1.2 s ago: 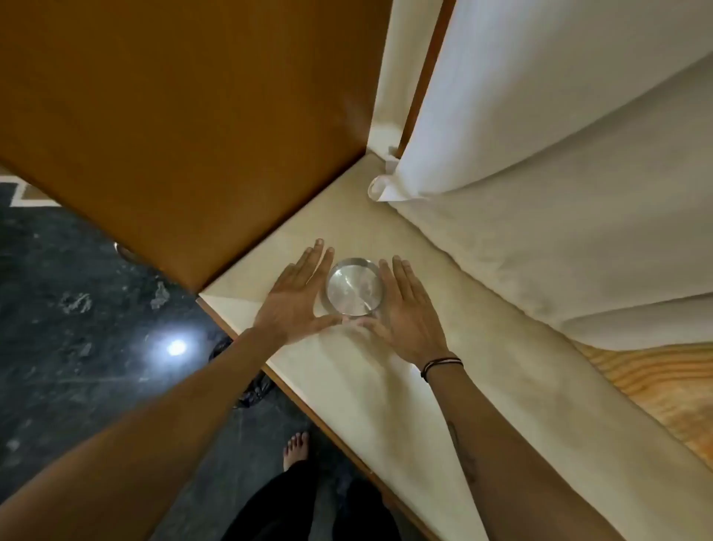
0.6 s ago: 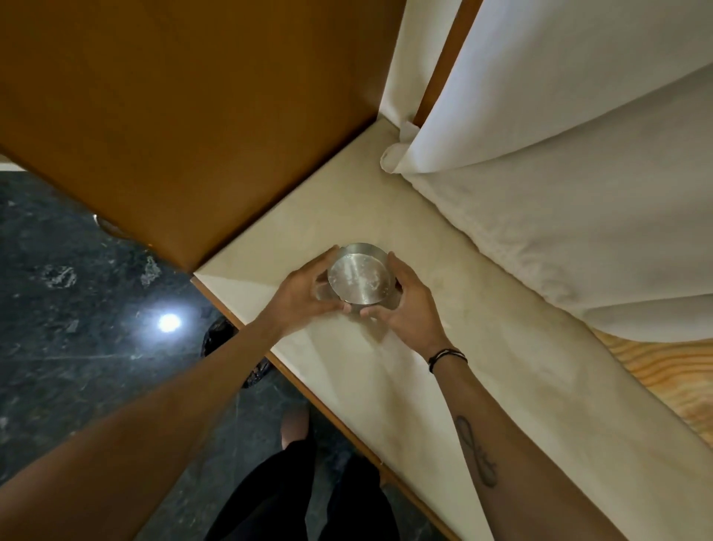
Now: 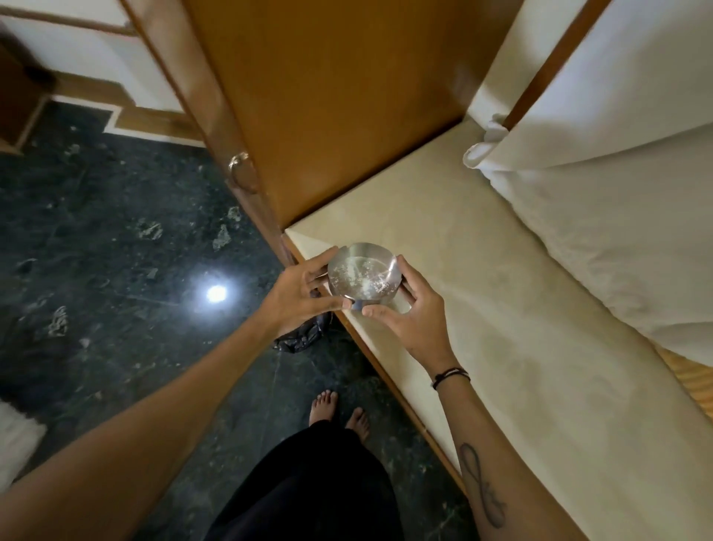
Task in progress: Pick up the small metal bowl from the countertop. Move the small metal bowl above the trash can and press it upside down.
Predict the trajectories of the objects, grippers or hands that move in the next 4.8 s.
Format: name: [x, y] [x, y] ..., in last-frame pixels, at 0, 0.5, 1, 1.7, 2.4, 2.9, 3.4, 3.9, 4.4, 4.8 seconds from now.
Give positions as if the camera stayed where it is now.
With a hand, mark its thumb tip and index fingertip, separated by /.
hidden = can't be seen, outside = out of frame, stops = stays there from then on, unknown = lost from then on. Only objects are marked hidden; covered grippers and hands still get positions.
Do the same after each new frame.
small round metal bowl: [363, 273] [255, 328] [271, 330] [289, 312] [291, 309] [296, 312] [292, 319] stops
left hand: [349, 308]/[343, 251] [240, 368]/[228, 306] [252, 344]/[250, 315] [278, 303]/[279, 309] [271, 300]/[280, 305] [274, 309]/[284, 312] [276, 311]/[286, 315] [269, 311]/[277, 313] stops
right hand: [360, 312]/[395, 260] [253, 366]/[279, 309] [273, 339]/[291, 321] [299, 311]/[305, 311] [289, 327]/[287, 296] [287, 339]/[280, 311] [278, 345]/[279, 306] [282, 341]/[285, 302] [283, 339]/[282, 307] [290, 337]/[282, 308]

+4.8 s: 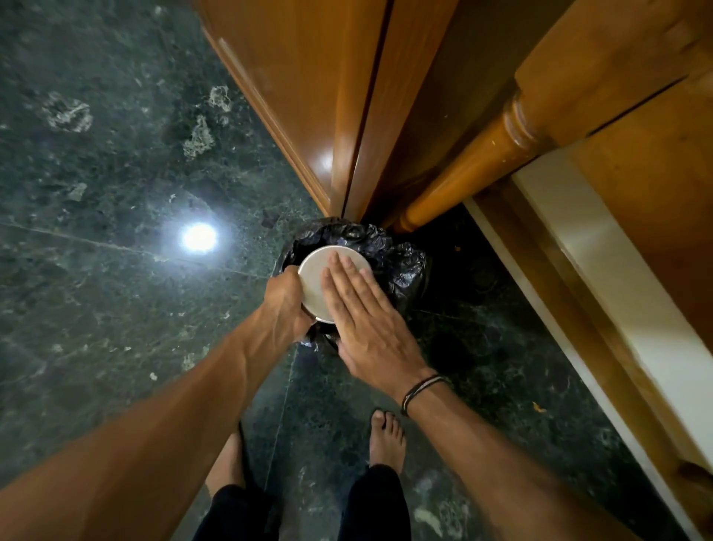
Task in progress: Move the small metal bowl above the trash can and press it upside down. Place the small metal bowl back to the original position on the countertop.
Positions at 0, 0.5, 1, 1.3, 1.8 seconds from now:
left hand: [300, 276]/[314, 278] [285, 267]/[299, 270] unknown
right hand: [347, 328]/[335, 267] [362, 309]/[376, 250] unknown

